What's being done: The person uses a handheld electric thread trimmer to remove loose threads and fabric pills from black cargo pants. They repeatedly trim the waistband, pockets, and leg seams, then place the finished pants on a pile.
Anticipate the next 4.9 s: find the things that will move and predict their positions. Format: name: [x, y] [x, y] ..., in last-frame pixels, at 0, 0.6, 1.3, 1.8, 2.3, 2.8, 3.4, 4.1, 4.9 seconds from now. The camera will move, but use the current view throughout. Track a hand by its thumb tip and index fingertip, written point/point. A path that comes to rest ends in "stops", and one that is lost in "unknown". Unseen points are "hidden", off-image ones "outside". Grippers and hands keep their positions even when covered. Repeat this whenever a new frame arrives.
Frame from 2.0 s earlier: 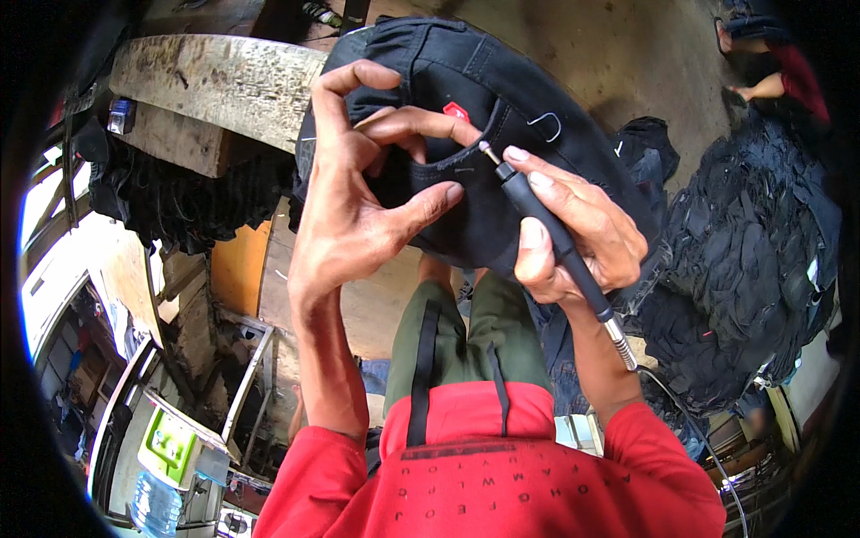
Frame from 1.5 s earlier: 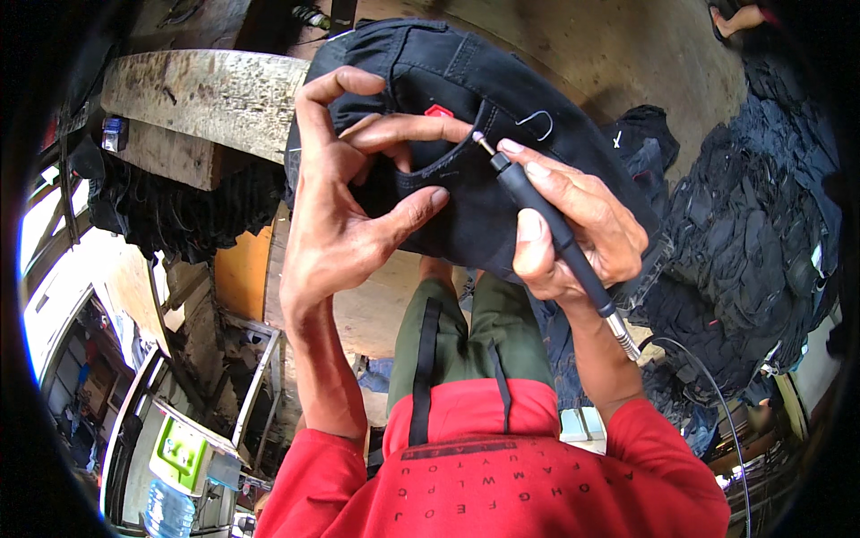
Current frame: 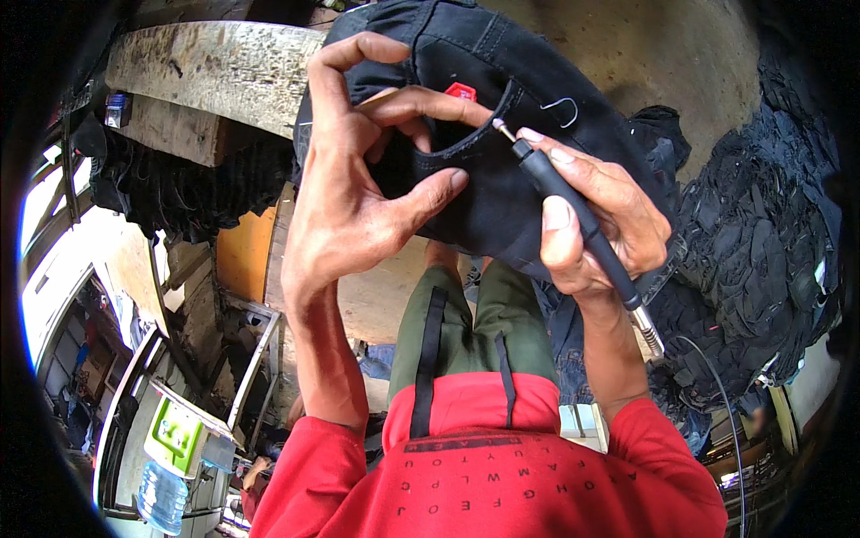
black cargo pants: [494, 141] [493, 136] [511, 156] [473, 145] [480, 154] [467, 150] [394, 100] [441, 131] [441, 151]
handheld electric thread trimmer: [575, 222] [564, 235] [670, 244] [616, 195] [627, 197] [630, 193] [619, 149] [633, 169] [628, 192]
left hand: [471, 181]/[400, 51] [465, 179]/[396, 47] [424, 139]/[322, 63] [307, 69]/[333, 70] [416, 25]/[439, 21] [439, 32]/[461, 27] [319, 13]/outside [421, 103]/[380, 13] [348, 26]/[329, 14]
right hand: [556, 191]/[560, 146] [545, 198]/[543, 157] [659, 185]/[655, 146] [590, 169]/[629, 145] [596, 153]/[641, 149] [593, 136]/[635, 127] [561, 78]/[597, 70] [573, 112]/[598, 95] [579, 127]/[598, 101]

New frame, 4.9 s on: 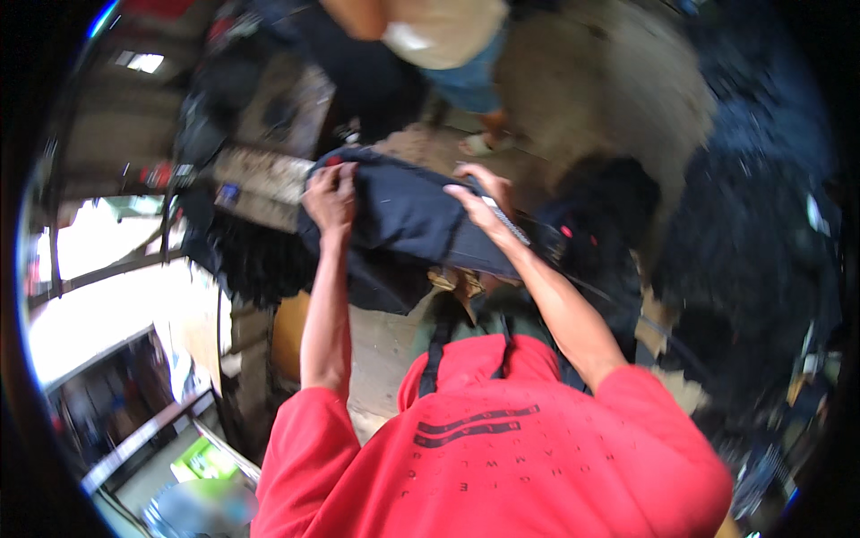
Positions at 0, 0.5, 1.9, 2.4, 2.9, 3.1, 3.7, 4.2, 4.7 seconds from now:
black cargo pants: [396, 215] [369, 212] [363, 204] stops
handheld electric thread trimmer: [494, 211] [409, 194] [400, 196] [396, 185] [393, 185] [395, 183] [400, 183] [407, 186] [411, 190]
right hand: [449, 188]/[461, 173] [392, 190]/[389, 174] [397, 192]/[385, 177] [391, 184]/[381, 169] [388, 181]/[376, 167] [390, 177]/[378, 163] [394, 179]/[382, 163] [403, 183]/[391, 166] [407, 186]/[395, 170]

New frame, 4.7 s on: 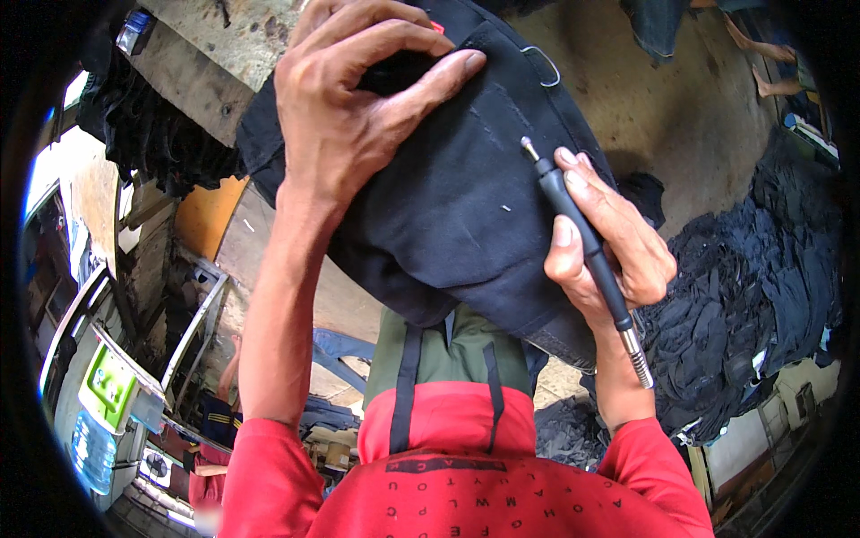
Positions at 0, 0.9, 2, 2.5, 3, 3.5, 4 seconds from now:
handheld electric thread trimmer: [586, 245] [587, 244] [562, 265] [555, 233] [564, 229] [570, 232] [578, 249]
right hand: [569, 211]/[572, 163] [565, 212]/[571, 162] [551, 233]/[545, 192] [533, 197]/[529, 155] [539, 188]/[542, 144] [548, 190]/[551, 143] [558, 210]/[562, 165]

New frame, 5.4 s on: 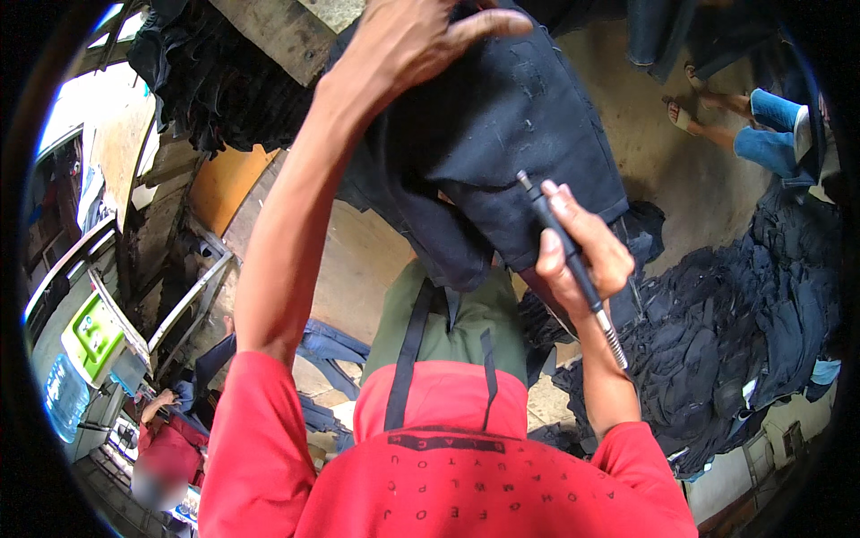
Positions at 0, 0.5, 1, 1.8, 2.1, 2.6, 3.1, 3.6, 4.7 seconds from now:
black cargo pants: [477, 134] [467, 142] [466, 152] [469, 168] [465, 156] [471, 157] [484, 153] [471, 130] [481, 178]
handheld electric thread trimmer: [567, 256] [530, 258] [524, 260] [537, 269] [535, 263] [543, 277] [652, 263] [643, 226] [555, 321]
left hand: [514, 39]/[482, 13] [500, 27]/outside [498, 23]/outside [502, 31]/[471, 2] [496, 20]/outside [498, 21]/outside [449, 48]/[425, 16] [513, 252]/[498, 220] [507, 264]/[497, 241]
right hand: [548, 225]/[556, 196] [513, 227]/[514, 200] [513, 229]/[513, 204] [529, 245]/[532, 218] [521, 238]/[527, 209] [530, 252]/[532, 224] [643, 221]/[653, 202] [599, 185]/[619, 171] [548, 301]/[547, 284]

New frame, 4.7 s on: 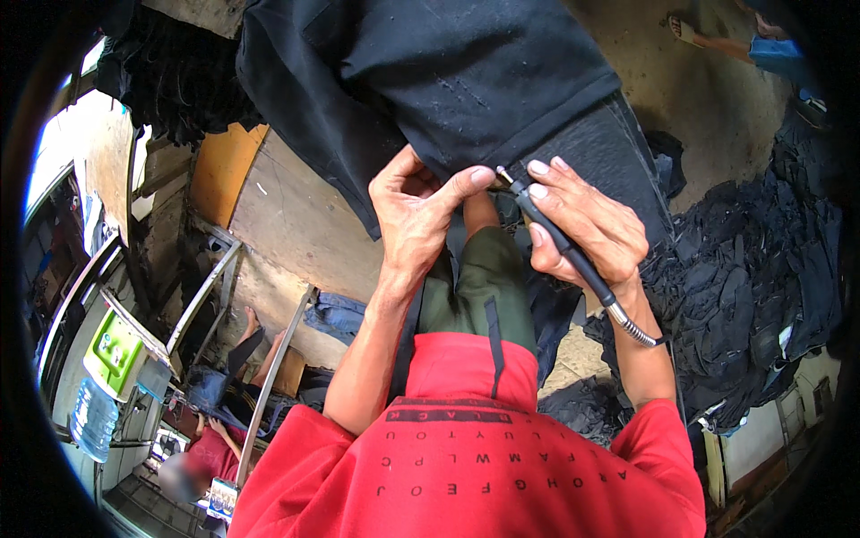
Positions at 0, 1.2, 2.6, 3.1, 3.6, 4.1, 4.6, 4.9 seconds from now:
handheld electric thread trimmer: [558, 239] [558, 237] [574, 226] [591, 225] [606, 216] [619, 207] [611, 213] [604, 219]
right hand: [545, 214]/[538, 187] [545, 213]/[541, 184] [557, 206]/[557, 174] [580, 196]/[578, 159] [590, 184]/[596, 149] [603, 172]/[613, 139] [600, 180]/[606, 143] [592, 190]/[594, 150]

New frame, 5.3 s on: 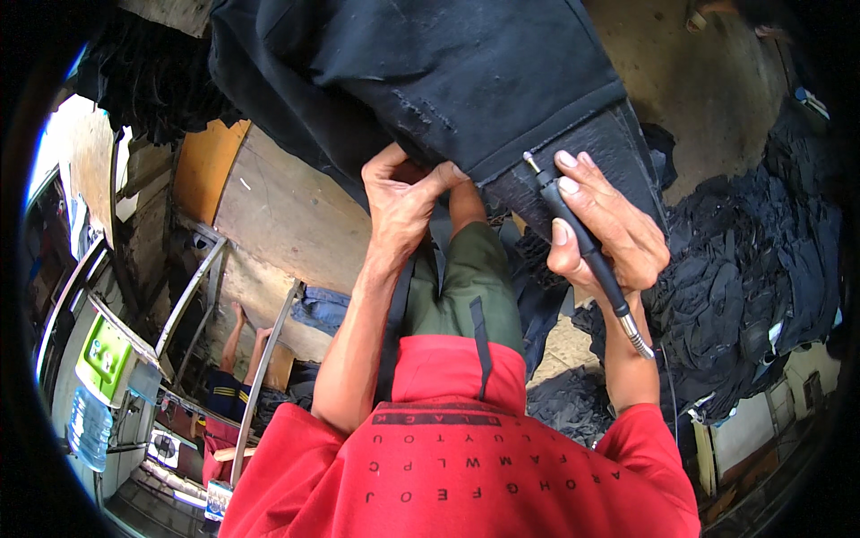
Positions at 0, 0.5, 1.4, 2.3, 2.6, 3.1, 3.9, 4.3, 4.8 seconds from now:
black cargo pants: [423, 70] [422, 69] [419, 64] [370, 22] [402, 22] [461, 24] [613, 133] [444, 10] [449, 0]
handheld electric thread trimmer: [582, 239] [564, 244] [598, 229] [702, 248] [634, 105] [633, 156] [767, 183] [538, 114] [574, 155]
left hand: [459, 170]/[452, 147] [460, 169]/[452, 146] [458, 167]/[450, 147] [358, 176]/[335, 131] outside unknown
right hand: [567, 211]/[569, 174] [548, 221]/[548, 187] [586, 200]/[589, 160] [720, 197]/[699, 157] [596, 60]/[622, 48] [631, 116]/[639, 110] [753, 167]/[766, 160] [456, 113]/[551, 86] [499, 140]/[561, 105]

